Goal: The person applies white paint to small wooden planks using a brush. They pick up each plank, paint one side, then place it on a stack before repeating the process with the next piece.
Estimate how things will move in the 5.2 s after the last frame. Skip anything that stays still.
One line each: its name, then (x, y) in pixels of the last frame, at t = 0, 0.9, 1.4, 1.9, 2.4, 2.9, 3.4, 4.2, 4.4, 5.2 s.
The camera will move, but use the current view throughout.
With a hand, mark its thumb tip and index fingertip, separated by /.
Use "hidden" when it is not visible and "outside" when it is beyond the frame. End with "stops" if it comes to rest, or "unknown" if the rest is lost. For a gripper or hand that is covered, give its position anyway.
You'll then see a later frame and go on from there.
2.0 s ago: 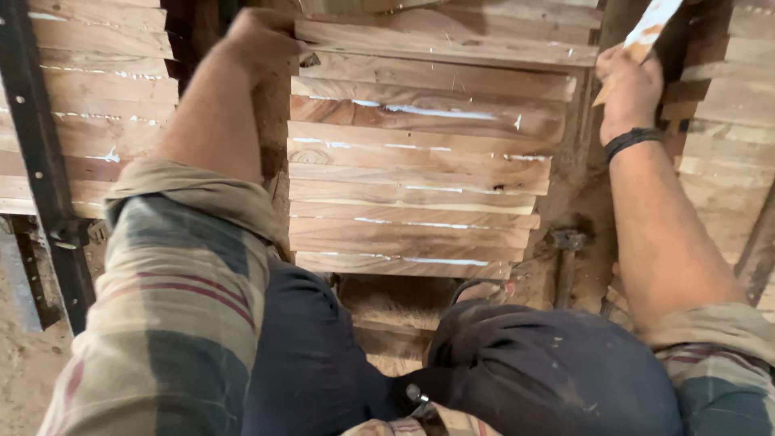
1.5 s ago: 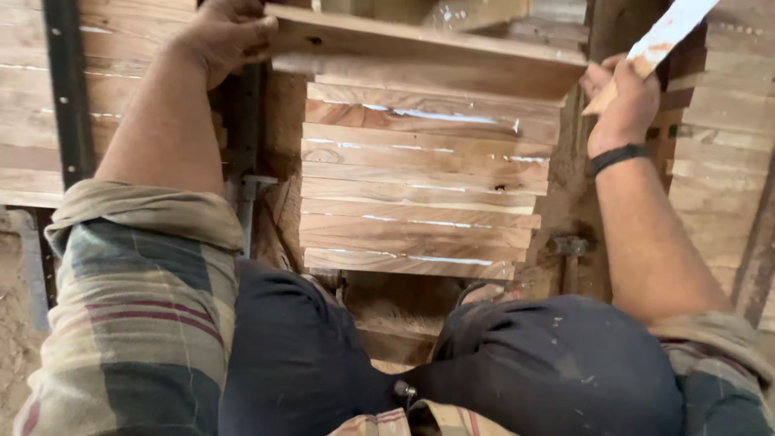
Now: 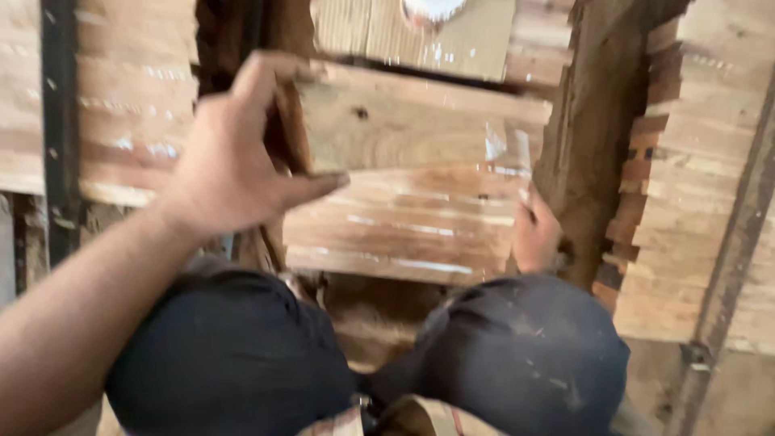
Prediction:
wooden plank with dark knot: (418, 130) (380, 120) (377, 124) (375, 113) (375, 111) (379, 112) (382, 118) (386, 119) (389, 120) (390, 109)
flat wooden paint spreader: (524, 176) (528, 126) outside (496, 44) (479, 152) (458, 166) (475, 163) (498, 152) (474, 151) (512, 158)
left hand: (343, 177)/(308, 66) (301, 161)/(260, 68) (309, 171)/(260, 81) (300, 151)/(257, 65) (291, 153)/(250, 59) (289, 151)/(249, 54) (291, 155)/(251, 61) (288, 155)/(251, 66) (295, 151)/(257, 60) (332, 147)/(281, 44)
right hand: (508, 205)/(513, 190) (553, 154)/(540, 143) outside (513, 45)/(506, 51) (492, 189)/(497, 168) (460, 207)/(467, 173) (471, 203)/(475, 178) (489, 184)/(492, 166) (472, 187)/(470, 174) (494, 199)/(499, 168)

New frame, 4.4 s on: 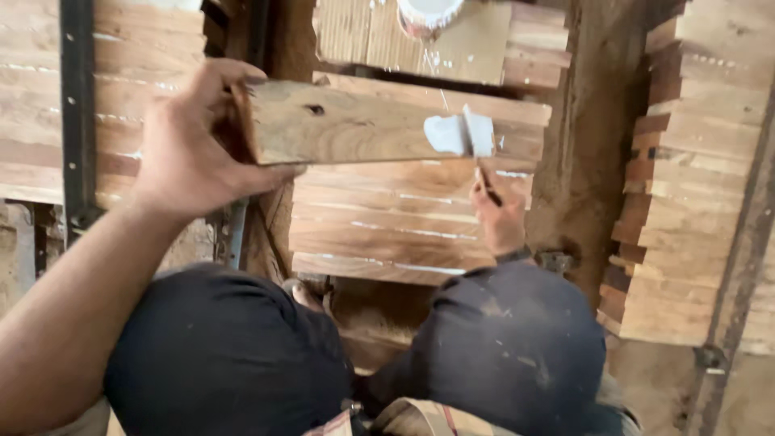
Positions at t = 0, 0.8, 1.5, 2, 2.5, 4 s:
wooden plank with dark knot: (387, 126) (385, 116) (379, 116) (386, 107) (380, 100) (372, 80)
flat wooden paint spreader: (476, 155) (513, 160) (480, 86) (461, 140) (488, 153) (428, 113)
left hand: (297, 158)/(259, 72) (331, 153)/(280, 56) (340, 152)/(288, 43) (343, 143)/(303, 30) (340, 134)/(296, 15) (363, 152)/(306, 14)
right hand: (475, 190)/(473, 178) (497, 202)/(501, 171) (490, 141)/(487, 106) (472, 197)/(466, 159) (488, 187)/(488, 153) (460, 182)/(447, 135)

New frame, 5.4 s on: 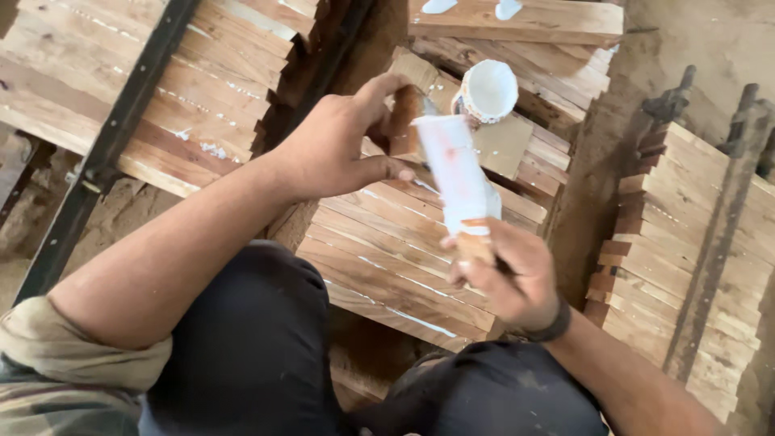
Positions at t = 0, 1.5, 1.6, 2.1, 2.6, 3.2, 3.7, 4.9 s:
wooden plank with dark knot: (426, 139) (449, 149) (449, 147) (439, 142) (448, 159) (445, 150) (429, 150) (448, 188)
flat wooden paint spreader: (458, 188) (458, 167) (455, 179) (454, 146) (517, 219) (550, 210) (536, 187) (579, 235)
left hand: (412, 182)/(405, 78) (419, 179)/(411, 79) (415, 181)/(405, 80) (417, 185)/(409, 76) (400, 175)/(399, 84) (398, 138)/(382, 67) (383, 146)/(376, 78) (356, 138)/(354, 118)
right hand: (466, 258)/(452, 229) (481, 241)/(481, 195) (480, 252)/(476, 208) (473, 216)/(473, 164) (491, 261)/(504, 230) (532, 230)/(532, 219) (521, 202)/(518, 194) (559, 260)/(568, 244)

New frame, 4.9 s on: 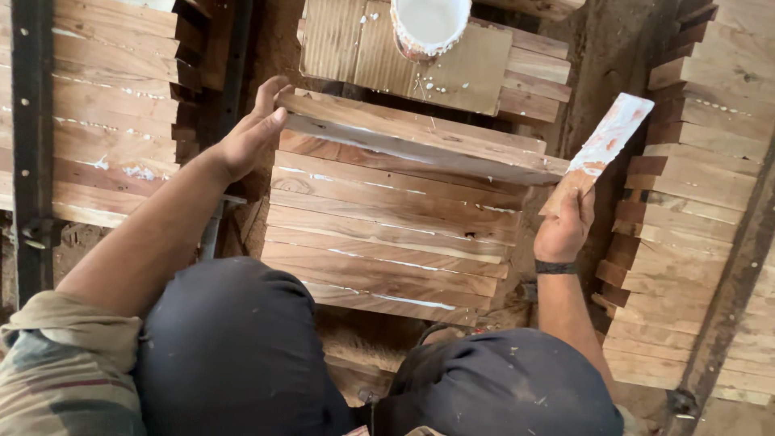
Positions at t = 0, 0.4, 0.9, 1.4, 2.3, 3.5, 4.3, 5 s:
wooden plank with dark knot: (418, 137) (432, 106) (431, 88) (424, 107) (424, 107) hidden hidden hidden
flat wooden paint spreader: (598, 153) (613, 98) (601, 84) (587, 113) (613, 104) (522, 100) (522, 144) (516, 132)
white paint cup: (429, 23) (429, 23) (429, 23) (429, 23) (429, 23) (406, 60) (402, 110) (403, 109)
paint-spattered cardboard sheet: (406, 57) (406, 57) (406, 57) (406, 57) (399, 63) (396, 101) (383, 133) (391, 136)
left hand: (284, 109)/(287, 78) (294, 49)/(299, 37) (296, 21)/(311, 10) (301, 46)/(292, 33) (321, 52)/(306, 54) (335, 92)/(346, 86) (315, 112)/(313, 104) (331, 93)/(328, 93)
right hand: (575, 190)/(587, 166) (596, 135)/(605, 109) (587, 113)/(596, 87) (576, 135)/(580, 112) (598, 127)/(599, 106) (528, 113)/(515, 121) (519, 178)/(506, 167) (514, 151)/(505, 146)

